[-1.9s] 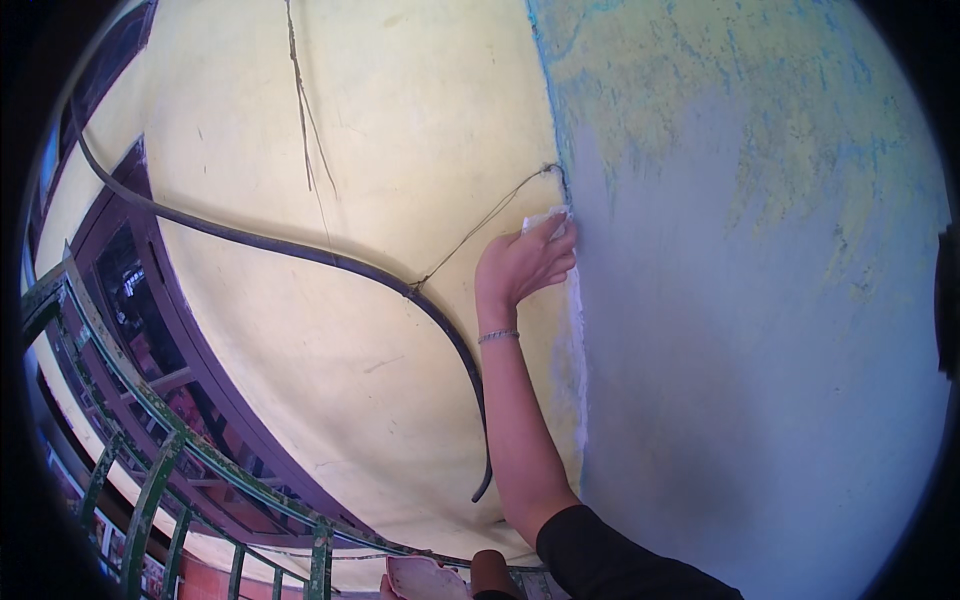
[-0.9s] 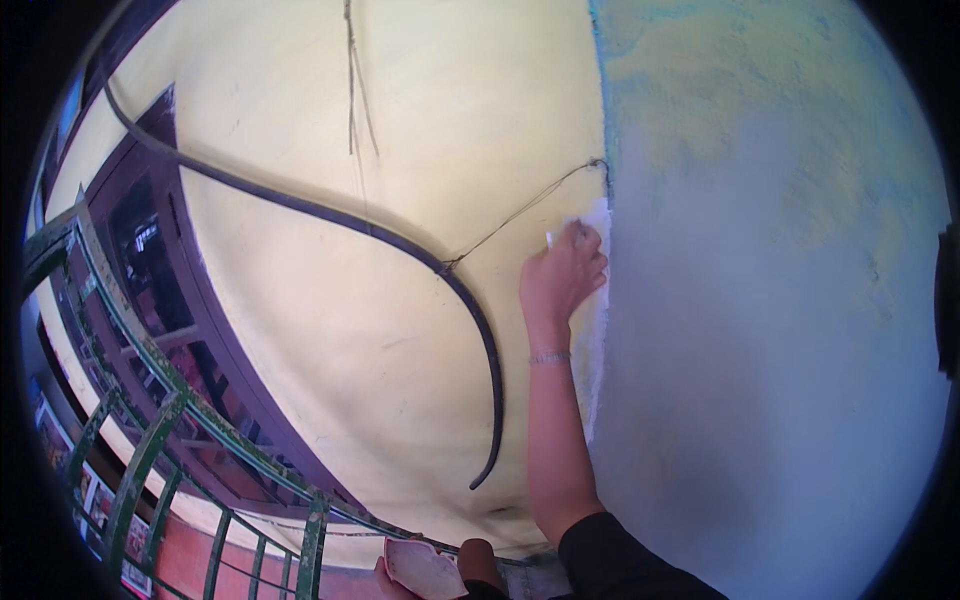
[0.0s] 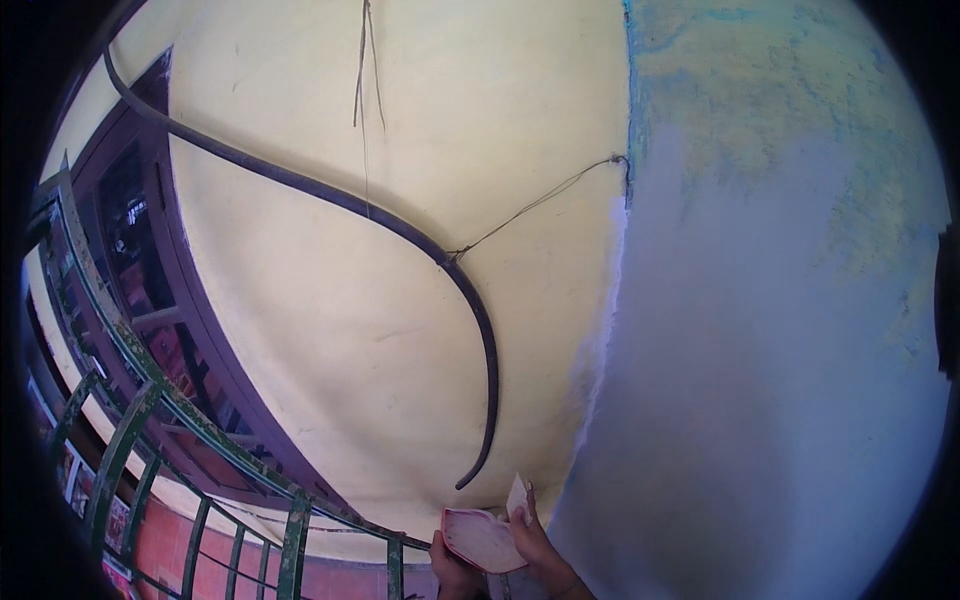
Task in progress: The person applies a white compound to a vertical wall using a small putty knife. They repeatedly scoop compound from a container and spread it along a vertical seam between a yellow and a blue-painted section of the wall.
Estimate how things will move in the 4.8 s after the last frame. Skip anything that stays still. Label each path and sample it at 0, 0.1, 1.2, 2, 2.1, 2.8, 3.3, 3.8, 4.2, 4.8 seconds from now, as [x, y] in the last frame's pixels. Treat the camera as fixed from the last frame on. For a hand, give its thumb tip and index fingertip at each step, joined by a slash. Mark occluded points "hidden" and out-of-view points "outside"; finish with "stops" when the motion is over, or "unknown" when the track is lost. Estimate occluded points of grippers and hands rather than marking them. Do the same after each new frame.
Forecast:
small putty knife: [519, 498] [526, 499] [542, 517] [541, 521] [539, 521] [532, 520] stops
red container of white compound: [483, 540] [489, 539] [496, 556] [492, 553] [494, 554] [486, 554] stops
thin tie wire: [533, 204] [533, 204] [528, 203] [525, 205] [525, 205] [524, 208] [507, 223] [520, 214] [525, 214] [508, 236]
left hand: [434, 532]/[460, 517] [442, 529]/[463, 519] [615, 207]/[614, 213] [617, 208]/[616, 213] [618, 210]/[616, 213] [621, 180]/[616, 178] [584, 203]/[574, 199] [592, 191]/[597, 183] [589, 221]/[591, 222] [631, 173]/[628, 177]
right hand: [514, 505]/[528, 485] [519, 510]/[530, 492] [534, 524]/[540, 510] [529, 524]/[536, 509] [529, 524]/[536, 509] [524, 528]/[532, 512] [518, 524]/[526, 508] [513, 520]/[523, 503] [512, 521]/[522, 502] [518, 527]/[529, 510]

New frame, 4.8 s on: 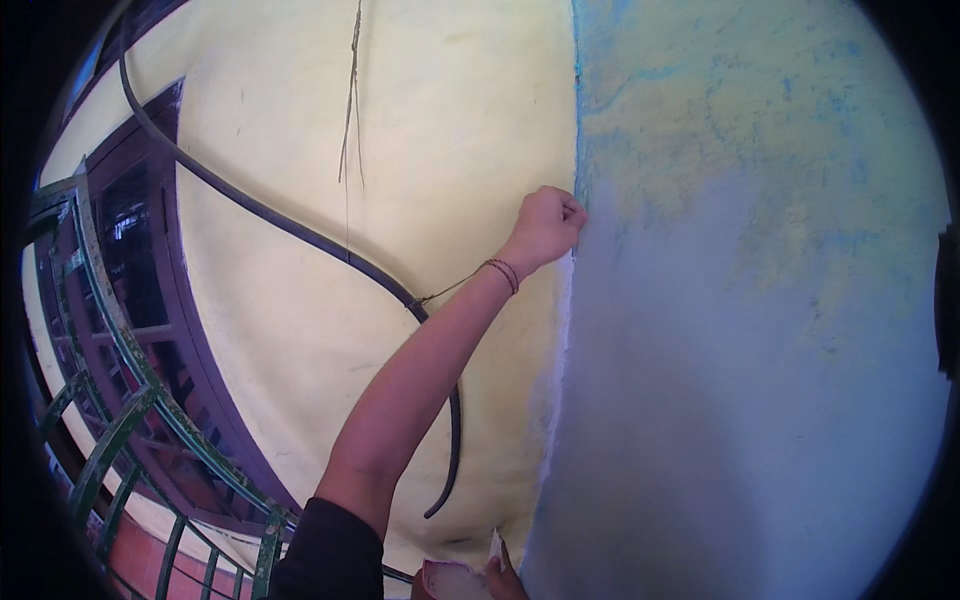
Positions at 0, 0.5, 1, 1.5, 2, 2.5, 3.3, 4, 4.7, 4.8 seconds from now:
small putty knife: [495, 546] [498, 546] [495, 545] [491, 544] [494, 542] [496, 544] [482, 541] [482, 542] [481, 524] [480, 523]
red container of white compound: [454, 580] [459, 582] [454, 580] [449, 578] [453, 577] [455, 581] [448, 580] [464, 580] [466, 561] [466, 560]
thick black cable: [339, 252] [339, 252] [339, 252] [339, 252] [339, 252] [339, 252] [342, 246] [229, 362] hidden hidden
thin tie wire: [468, 277] [558, 214] [480, 262] [483, 258] [518, 232] [552, 206] [478, 267] [325, 389] hidden hidden
left hand: [577, 220]/[575, 223] [542, 209]/[540, 212] [552, 226]/[550, 231] [553, 234]/[548, 239] [556, 197]/[542, 196] [544, 200]/[531, 203] [569, 219]/[561, 221] [390, 353]/[384, 355] [293, 423]/[256, 421] [292, 422]/[253, 420]
right hand: [486, 552]/[496, 536] [488, 557]/[499, 541] [484, 556]/[495, 539] [481, 552]/[491, 535] [483, 550]/[491, 535] [485, 553]/[490, 540] [473, 549]/[476, 538] [484, 545]/[481, 544] unknown

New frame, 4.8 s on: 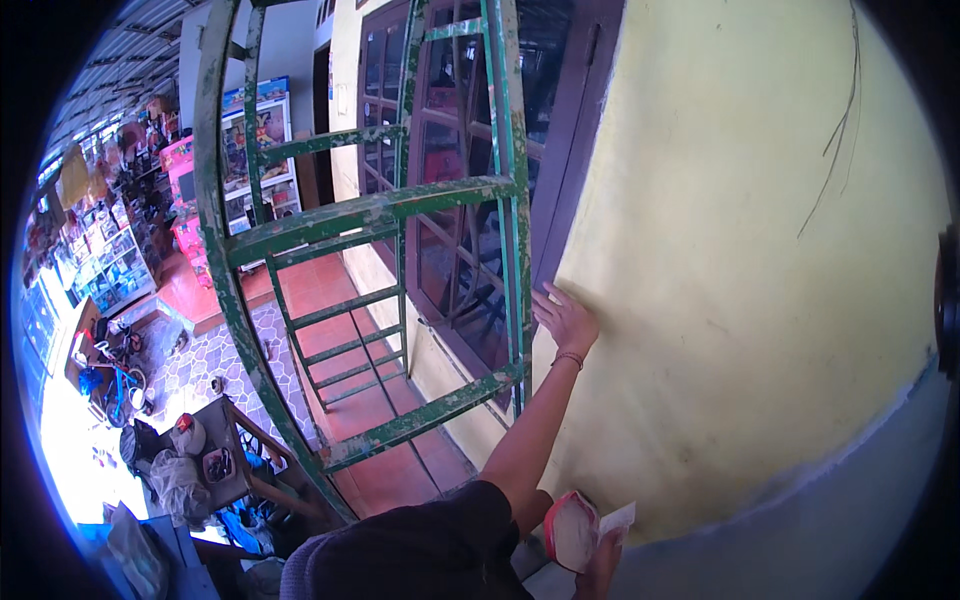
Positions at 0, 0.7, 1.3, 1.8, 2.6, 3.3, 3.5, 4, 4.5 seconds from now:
small putty knife: [617, 520] [622, 527] [642, 529] [594, 514] [586, 521] [629, 527] [685, 529] [837, 457] [867, 380]
red container of white compound: [571, 531] [578, 524] [572, 506] [573, 503] [574, 502] [588, 507] [588, 506] [565, 502] [557, 490]
left hand: [582, 313]/[549, 284] [555, 499]/[579, 505] [554, 475]/[587, 490] [556, 475]/[584, 483] [556, 479]/[589, 487] [571, 477]/[600, 483] [570, 476]/[599, 482] [549, 471]/[581, 477] [543, 461]/[567, 464]
right hand: [618, 530]/[610, 521] [620, 530]/[619, 524] [634, 535]/[644, 526] [592, 519]/[600, 506] [587, 518]/[591, 512] [643, 533]/[646, 525] [686, 542]/[694, 533] [819, 448]/[837, 469] [841, 373]/[875, 384]

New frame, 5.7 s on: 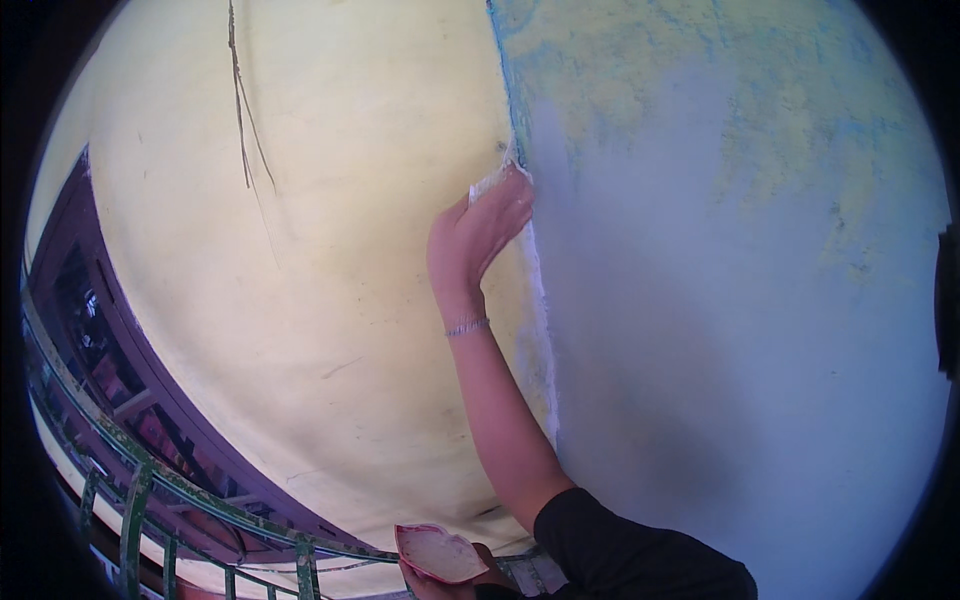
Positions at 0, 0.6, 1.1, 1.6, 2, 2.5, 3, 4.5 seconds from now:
small putty knife: [499, 181] [501, 191] [502, 191] [495, 192] [499, 220] [507, 236] [512, 172] [489, 225]
right hand: [475, 206]/[510, 169] [481, 223]/[518, 186] [478, 218]/[513, 182] [476, 217]/[510, 185] [478, 243]/[514, 209] [483, 243]/[525, 235] [492, 179]/[504, 177] [467, 248]/[506, 217]

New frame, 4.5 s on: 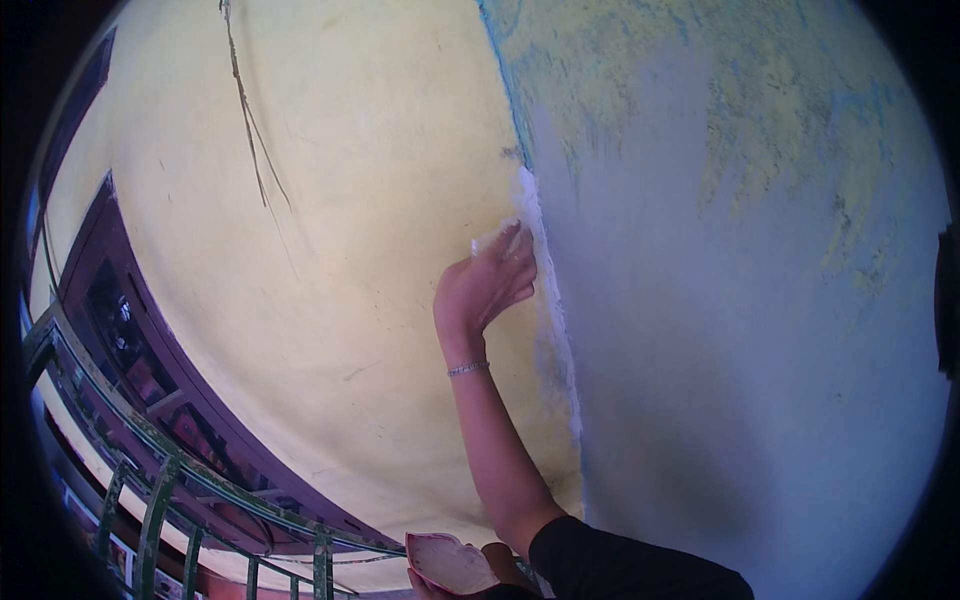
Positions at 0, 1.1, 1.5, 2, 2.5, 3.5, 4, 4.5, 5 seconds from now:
small putty knife: [499, 235] [512, 146] [509, 149] [502, 176] [495, 179] [510, 194] [504, 171] [508, 231] [564, 193]
red container of white compound: [450, 562] [441, 568] [442, 566] [444, 564] [444, 565] [442, 565] [441, 564] [439, 555] [460, 518]
right hand: [480, 258]/[517, 227] [490, 159]/[504, 162] [491, 159]/[509, 155] [470, 200]/[519, 168] [475, 200]/[511, 172] [491, 202]/[525, 198] [487, 184]/[515, 166] [504, 243]/[523, 212] [575, 196]/[588, 162]

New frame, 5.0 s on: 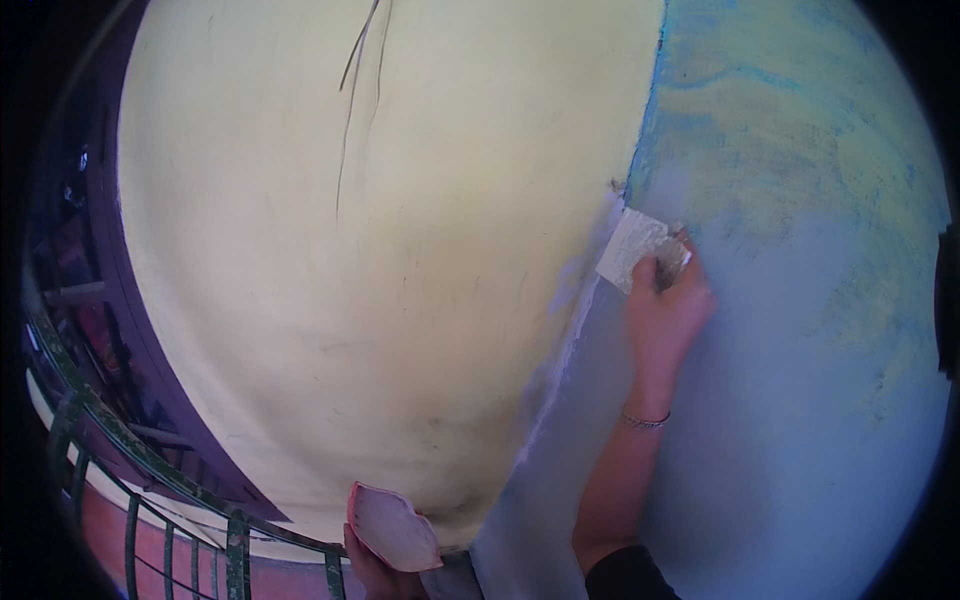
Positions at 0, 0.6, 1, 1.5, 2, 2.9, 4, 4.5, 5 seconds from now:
small putty knife: [641, 250] [643, 238] [640, 235] [642, 231] [653, 216] [649, 200] [384, 488] [387, 491] [399, 500]
red container of white compound: [393, 526] [382, 514] [377, 519] [375, 521] [374, 522] [376, 519] [359, 504] [363, 499] [367, 502]
left hand: [340, 525]/[369, 501] [345, 495]/[370, 477] [347, 498]/[375, 487] [347, 502]/[378, 492] [346, 500]/[376, 491] [347, 500]/[377, 491] [321, 485]/[358, 476] [326, 487]/[362, 476] [331, 489]/[364, 478]
right hand: [652, 260]/[675, 234] [652, 242]/[671, 228] [644, 237]/[663, 221] [650, 233]/[664, 214] [662, 219]/[679, 204] [647, 199]/[675, 187] [380, 494]/[391, 484] [388, 494]/[396, 487] [397, 500]/[406, 489]

